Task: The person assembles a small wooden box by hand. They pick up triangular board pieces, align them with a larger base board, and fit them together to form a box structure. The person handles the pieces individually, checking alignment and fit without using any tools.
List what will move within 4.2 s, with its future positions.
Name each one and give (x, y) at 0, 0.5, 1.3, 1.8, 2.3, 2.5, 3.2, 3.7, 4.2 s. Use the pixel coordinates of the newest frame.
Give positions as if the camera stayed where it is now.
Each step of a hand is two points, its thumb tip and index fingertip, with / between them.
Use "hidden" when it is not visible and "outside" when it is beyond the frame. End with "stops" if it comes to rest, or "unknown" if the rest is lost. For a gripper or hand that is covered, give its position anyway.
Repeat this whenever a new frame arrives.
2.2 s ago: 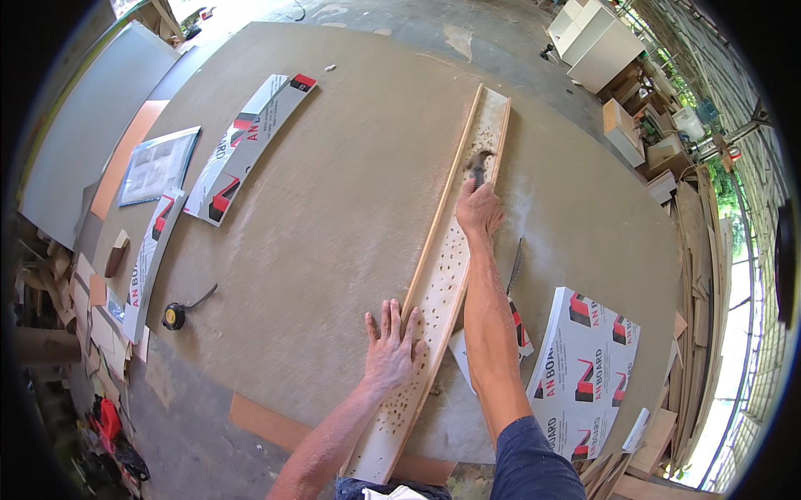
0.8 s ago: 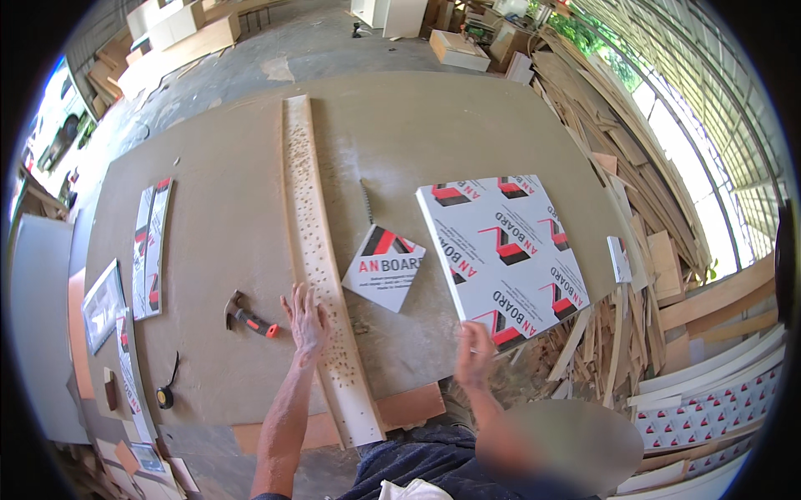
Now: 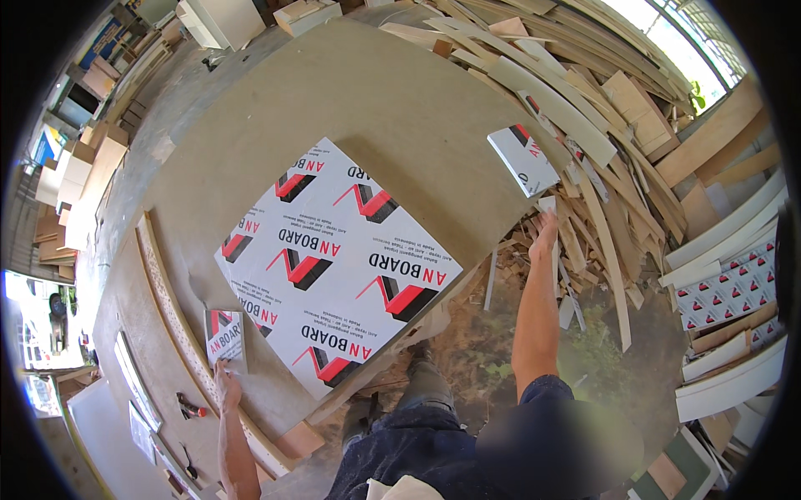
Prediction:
left hand: (229, 374)/(225, 360) (234, 379)/(229, 364) (242, 365)/(236, 349) (237, 365)/(234, 346) (236, 365)/(232, 344) stops
right hand: (551, 208)/(542, 210) (537, 189)/(536, 186) (271, 328)/(250, 322) (266, 329)/(247, 321) (264, 327)/(247, 319) stops

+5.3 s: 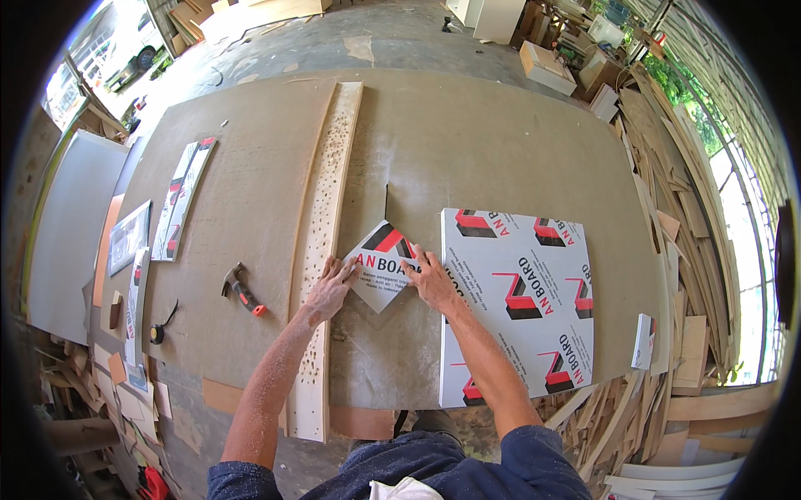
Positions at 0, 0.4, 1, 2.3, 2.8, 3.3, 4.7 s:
triangular board piece printed with red AN: (368, 265) (369, 261) (369, 254) (370, 239) (370, 235) (372, 230) (372, 216)
triangular board piece printed with black BOAR: (394, 266) (395, 263) (394, 256) (396, 241) (396, 236) (396, 231) (398, 218)
left hand: (335, 291)/(359, 266) (335, 287)/(359, 261) (335, 280)/(357, 255) (338, 263)/(357, 241) unknown
right hand: (411, 281)/(403, 263) (411, 277)/(403, 258) (409, 271)/(406, 248) (411, 257)/(407, 235) (410, 251)/(407, 229) unknown

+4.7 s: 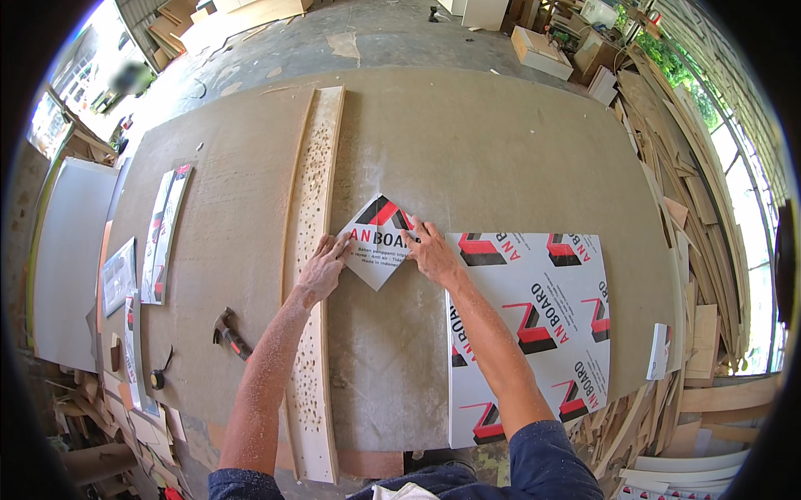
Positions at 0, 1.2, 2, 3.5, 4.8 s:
triangular board piece printed with red AN: (364, 241) (364, 229) (365, 225) (365, 216) (358, 138)
triangular board piece printed with black BOAR: (393, 241) (392, 229) (393, 225) (413, 188) (431, 181)
left hand: (332, 268)/(350, 242) (335, 253)/(349, 232) (337, 246)/(348, 225) (339, 236)/(349, 215) (365, 156)/(333, 121)
right hand: (409, 256)/(404, 232) (410, 243)/(403, 219) (410, 237)/(404, 214) (425, 207)/(427, 185) (439, 204)/(442, 183)

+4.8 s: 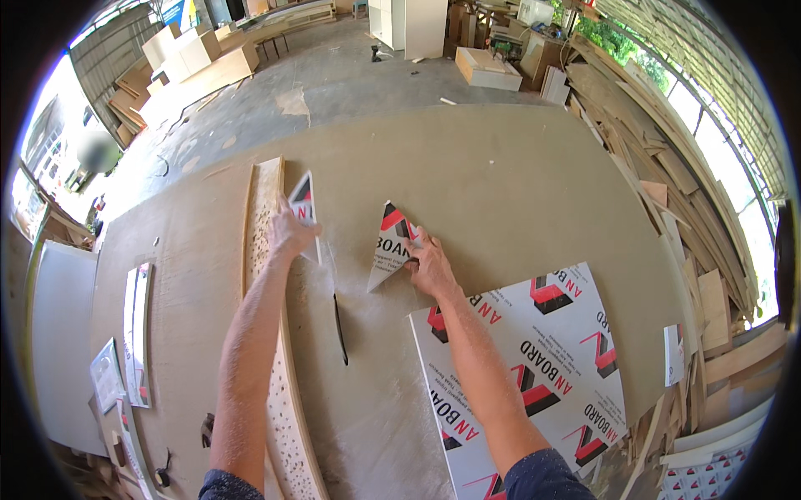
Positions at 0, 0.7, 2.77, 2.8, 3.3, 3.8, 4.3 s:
triangular board piece printed with red AN: (304, 212) (227, 405) (482, 451) (478, 450) (469, 471) (467, 478) (475, 485)
triangular board piece printed with black BOAR: (392, 244) (432, 241) (502, 442) (503, 442) (573, 416) (606, 394) (611, 409)
left hand: (315, 232)/(276, 197) (240, 445)/(221, 376) (488, 474)/(488, 432) (484, 472)/(485, 434) (468, 463)/(476, 460) (476, 469)/(479, 450) outside/(454, 484)
right hand: (405, 267)/(405, 243) (429, 261)/(431, 238) (497, 478)/(504, 443) (497, 478)/(504, 444) (595, 423)/(599, 415) (599, 426)/(610, 412) (622, 403)/(622, 401)

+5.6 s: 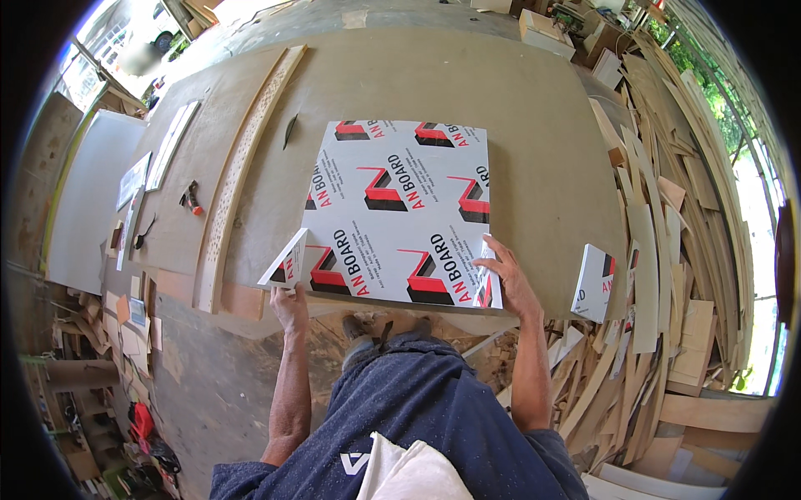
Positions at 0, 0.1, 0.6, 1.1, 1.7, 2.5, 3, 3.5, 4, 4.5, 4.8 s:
triangular board piece printed with red AN: (288, 265) (289, 264) (282, 263) (333, 256) (341, 241) (356, 229) (360, 238) (363, 237) (363, 239) (364, 241) (357, 235)
triangular board piece printed with black BOAR: (488, 278) (489, 276) (487, 276) (463, 258) (360, 266) stops
left hand: (298, 285)/(291, 275) (299, 284)/(291, 275) (296, 284)/(289, 278) (327, 281)/(329, 272) (345, 299)/(331, 270) (351, 292)/(340, 273) (335, 296)/(327, 276) (338, 293)/(335, 281) (338, 294)/(333, 282) (334, 297)/(329, 277) (337, 292)/(329, 273)
right hand: (484, 279)/(478, 266) (483, 281)/(484, 251) (470, 303)/(494, 273) (452, 271)/(469, 246) (376, 288)/(383, 253) (391, 288)/(385, 252) (380, 301)/(380, 262) (384, 301)/(386, 262) (399, 313)/(400, 273) (387, 308)/(392, 277) (390, 296)/(396, 273)

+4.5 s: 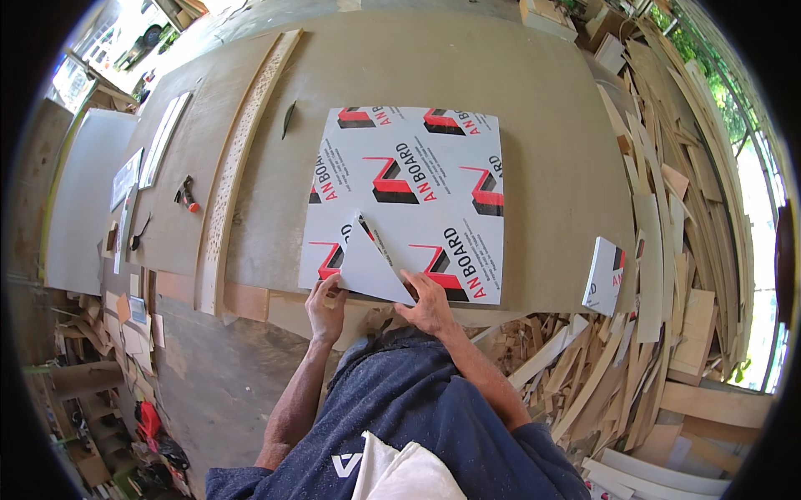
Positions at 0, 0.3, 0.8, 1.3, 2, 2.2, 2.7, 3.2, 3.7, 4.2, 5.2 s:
triangular board piece printed with red AN: (373, 235) (365, 229) (366, 264) (365, 232) (372, 265) (372, 264) (371, 259) (376, 259) stops
triangular board piece printed with black BOAR: (369, 267) (368, 262) (372, 256) (361, 250) (370, 257) (370, 257) (370, 250) (375, 267) stops
left hand: (343, 294)/(337, 274) (346, 289)/(337, 270) (358, 288)/(347, 261) (354, 272)/(351, 266) (356, 289)/(354, 274) (354, 290)/(351, 276) (351, 253)/(339, 239) (364, 272)/(360, 252) (370, 278)/(361, 263) (386, 268)/(364, 258) (394, 266)/(358, 254)
right hand: (399, 305)/(404, 273) (401, 292)/(407, 268) (393, 287)/(403, 261) (409, 280)/(410, 249) (413, 291)/(410, 276) (413, 289)/(409, 275) (415, 290)/(407, 275) (421, 292)/(424, 278) (418, 286)/(422, 276) (418, 285)/(422, 279) (421, 291)/(428, 280)

